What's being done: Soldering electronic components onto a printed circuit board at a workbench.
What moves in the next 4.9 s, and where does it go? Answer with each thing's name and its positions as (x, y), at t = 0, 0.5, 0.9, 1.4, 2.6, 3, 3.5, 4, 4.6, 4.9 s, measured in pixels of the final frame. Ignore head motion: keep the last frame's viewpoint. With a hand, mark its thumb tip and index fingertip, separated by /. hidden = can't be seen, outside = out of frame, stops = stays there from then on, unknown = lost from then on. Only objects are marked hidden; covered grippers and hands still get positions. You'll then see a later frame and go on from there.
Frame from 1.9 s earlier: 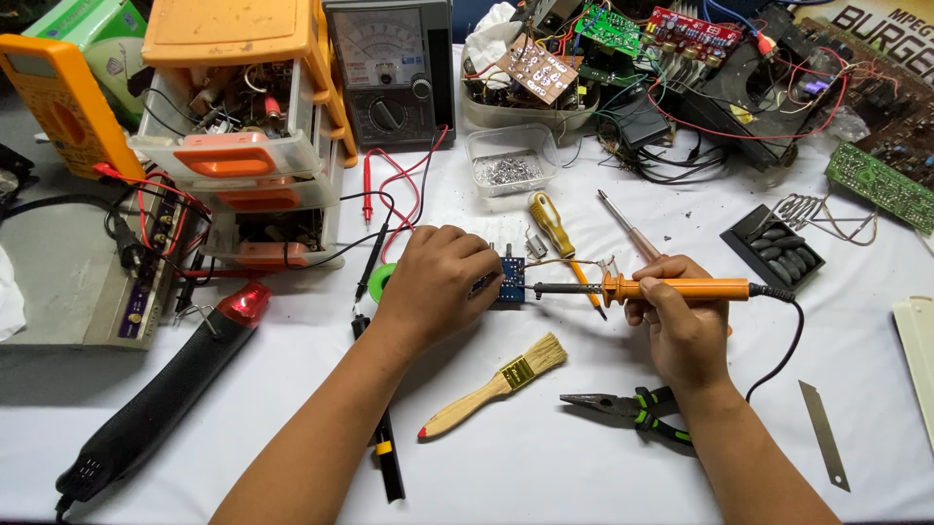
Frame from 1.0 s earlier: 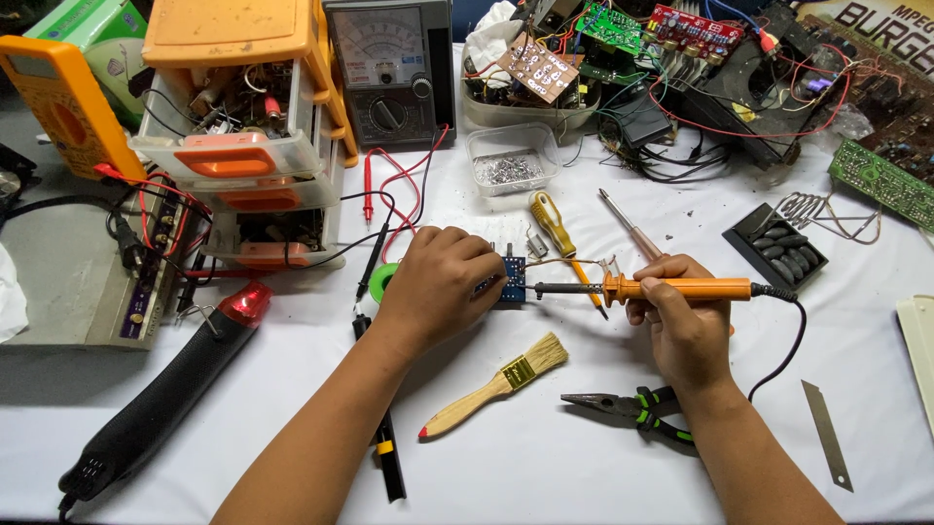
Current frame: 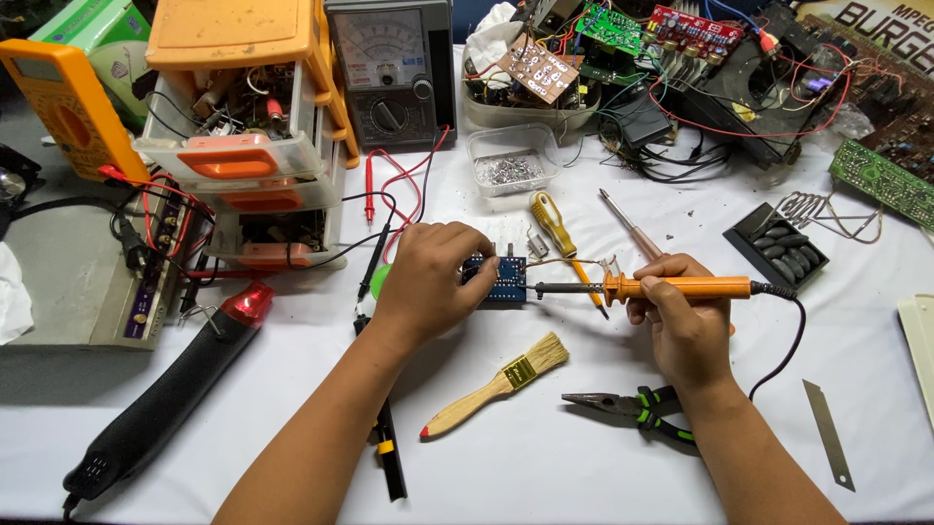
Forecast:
left hand: (492, 262)/(488, 258) (493, 262)/(491, 260) (492, 262)/(492, 258) (491, 262)/(491, 258) (492, 261)/(492, 257) (492, 260)/(492, 256) (500, 284)/(495, 278) (503, 294)/(499, 280) stops

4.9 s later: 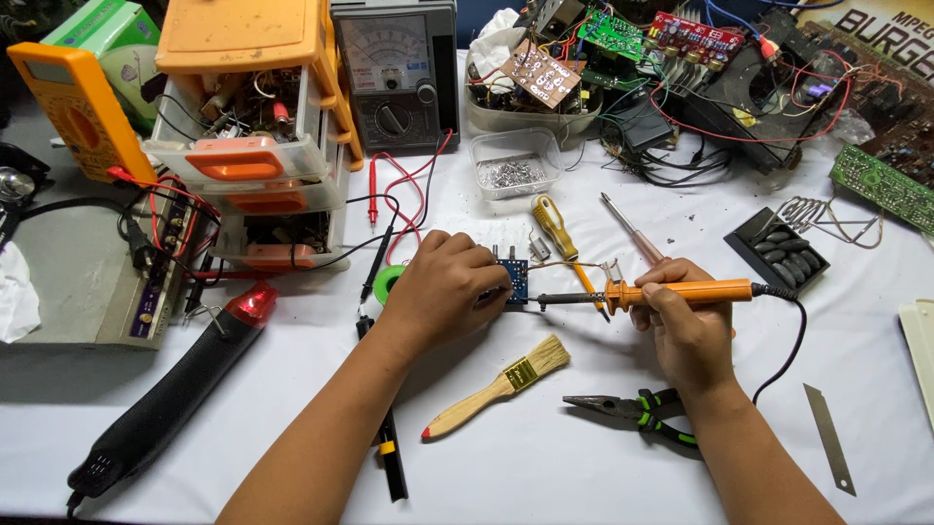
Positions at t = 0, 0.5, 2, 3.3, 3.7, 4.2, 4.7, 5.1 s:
left hand: (503, 296)/(505, 281) (502, 297)/(504, 282) (505, 293)/(503, 282) (495, 262)/(496, 255) (492, 257)/(494, 251) stops

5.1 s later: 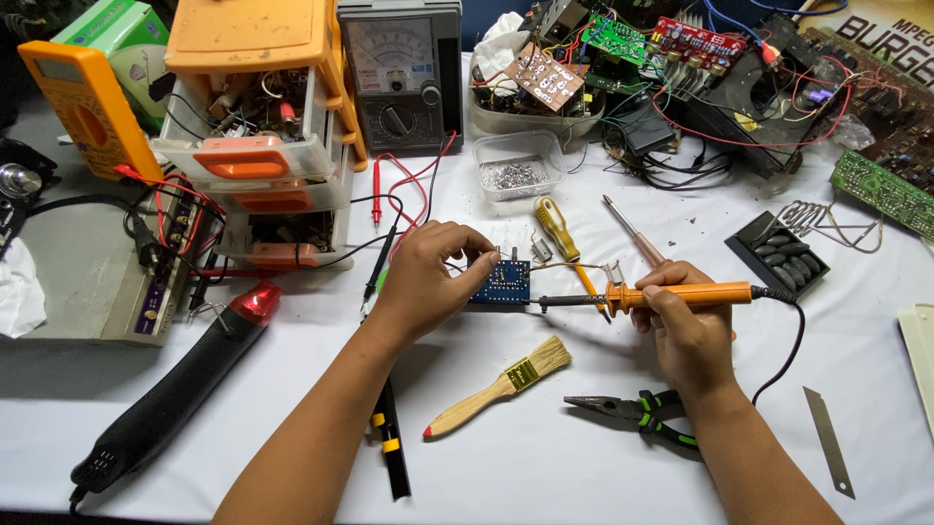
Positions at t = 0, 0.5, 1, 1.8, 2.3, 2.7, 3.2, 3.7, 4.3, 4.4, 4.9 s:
orange soldering iron: (658, 296) (658, 296) (657, 296) (657, 296) (657, 296) (657, 296) (658, 295) (691, 299) (645, 184) (639, 162) (611, 162)
left hand: (491, 255)/(494, 250) (494, 255)/(494, 248) (493, 254)/(495, 248) (492, 254)/(494, 248) (492, 253)/(494, 249) (492, 254)/(494, 248) (491, 253)/(494, 246) (488, 249)/(491, 245) (471, 255)/(467, 260) (469, 255)/(464, 261) (473, 252)/(474, 251)
right hand: (650, 289)/(643, 292) (649, 289)/(643, 293) (649, 288)/(643, 292) (651, 288)/(645, 292) (651, 287)/(644, 291) (650, 288)/(644, 292) (651, 288)/(644, 291) (686, 283)/(676, 285) (644, 157)/(637, 168) (645, 139)/(640, 142) (615, 143)/(610, 143)

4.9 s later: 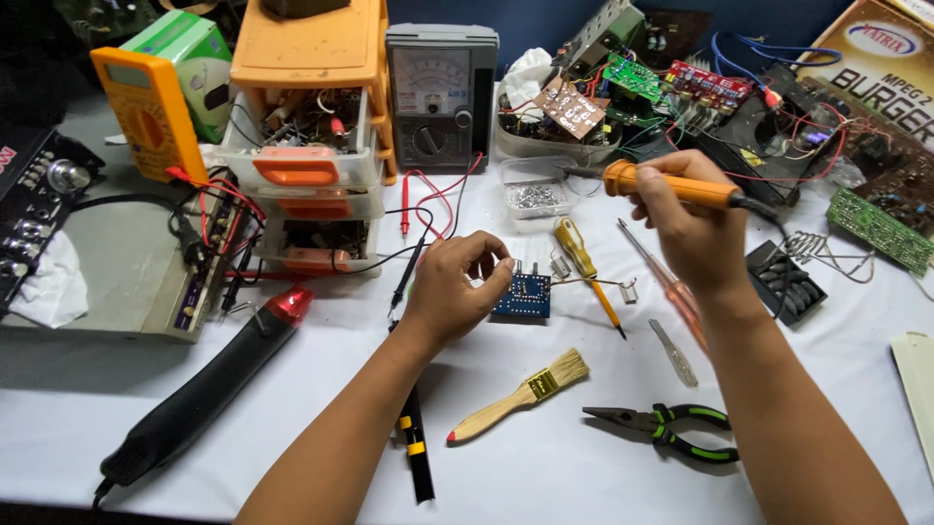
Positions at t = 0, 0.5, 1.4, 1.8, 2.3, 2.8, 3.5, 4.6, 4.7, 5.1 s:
orange soldering iron: (660, 185) outside (919, 264) (882, 279) (889, 273) stops
left hand: (507, 264)/(506, 263) (514, 262)/(510, 265) (521, 259)/(514, 266) (517, 262)/(512, 270) (516, 260)/(511, 268) (502, 248)/(500, 254) (499, 246)/(500, 247) (508, 261)/(501, 267) (511, 262)/(501, 269) (522, 271)/(499, 280)
right hand: (644, 170)/(638, 170) outside outside/(924, 255) (918, 272)/(890, 271) (857, 339)/(853, 361) (706, 255)/(711, 274) (632, 290)/(635, 267) (625, 300)/(625, 273) stops

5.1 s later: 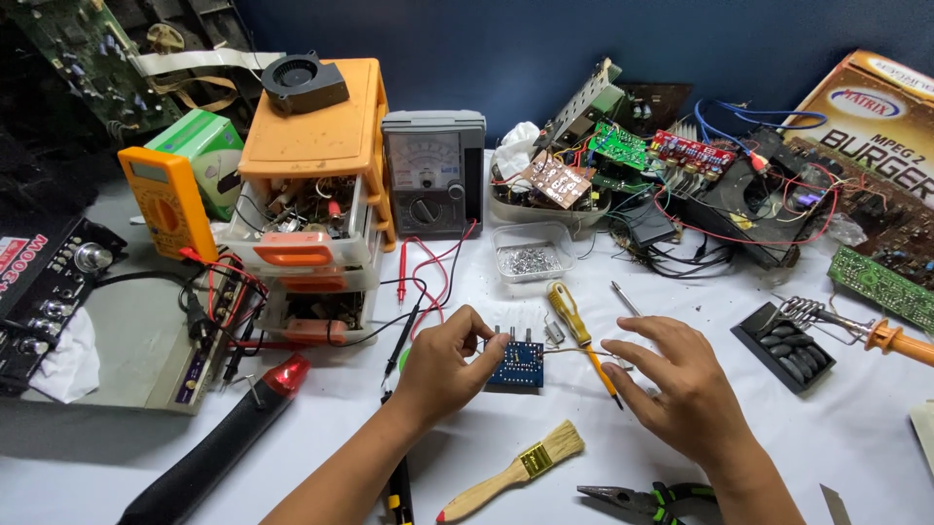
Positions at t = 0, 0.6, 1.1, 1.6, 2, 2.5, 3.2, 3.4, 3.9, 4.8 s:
small blue circuit board: (517, 365) (517, 365) (517, 365) (517, 365) (517, 365) (517, 365) (517, 365) (489, 361) (505, 361) (511, 364)
green solder spool: (403, 360) (403, 360) (403, 360) hidden hidden hidden (422, 363) (423, 366) (418, 366) hidden
left hand: (504, 342)/(482, 351) (503, 343)/(482, 353) (500, 339)/(485, 347) (494, 332)/(489, 340) (498, 339)/(499, 330) (497, 349)/(492, 344) (441, 380)/(447, 332) (437, 390)/(447, 345) (424, 389)/(426, 350) (475, 352)/(476, 350)
right hand: (610, 370)/(606, 345) (611, 370)/(608, 347) (610, 368)/(608, 345) (616, 360)/(616, 344) (638, 344)/(638, 334) (596, 363)/(590, 354) (520, 351)/(515, 340) (488, 368)/(482, 348) (522, 375)/(519, 376) (538, 366)/(548, 304)

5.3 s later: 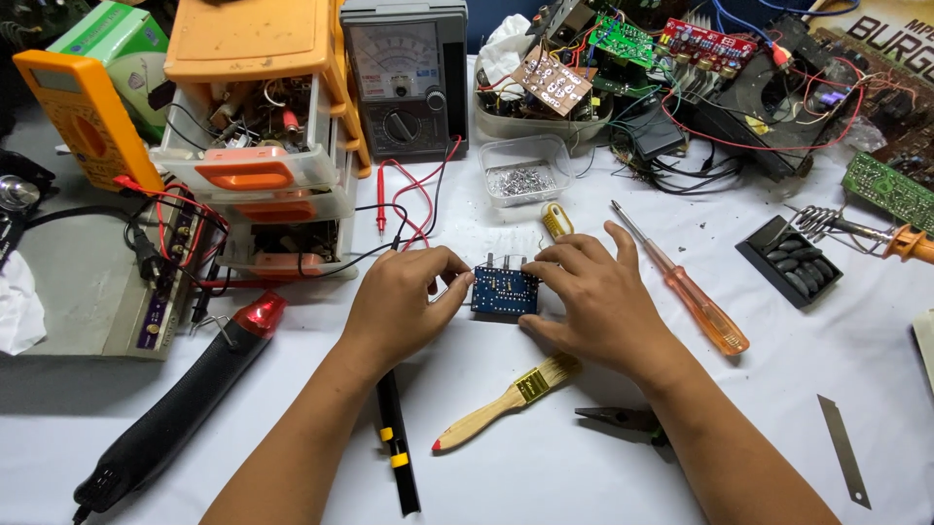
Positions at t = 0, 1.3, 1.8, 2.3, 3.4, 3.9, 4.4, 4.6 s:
orange soldering iron: (905, 242) (905, 242) (905, 242) (905, 242) outside outside outside outside
thin solder wire: (467, 280) (480, 275) (491, 260) (489, 267) (487, 275) stops
left hand: (468, 278)/(467, 273) (475, 268)/(476, 265) (491, 258)/(491, 256) (486, 259)/(489, 255) (486, 261)/(484, 269) stops
right hand: (525, 315)/(528, 273) (540, 308)/(539, 265) (540, 308)/(539, 265) (539, 308)/(542, 263) outside outside unknown

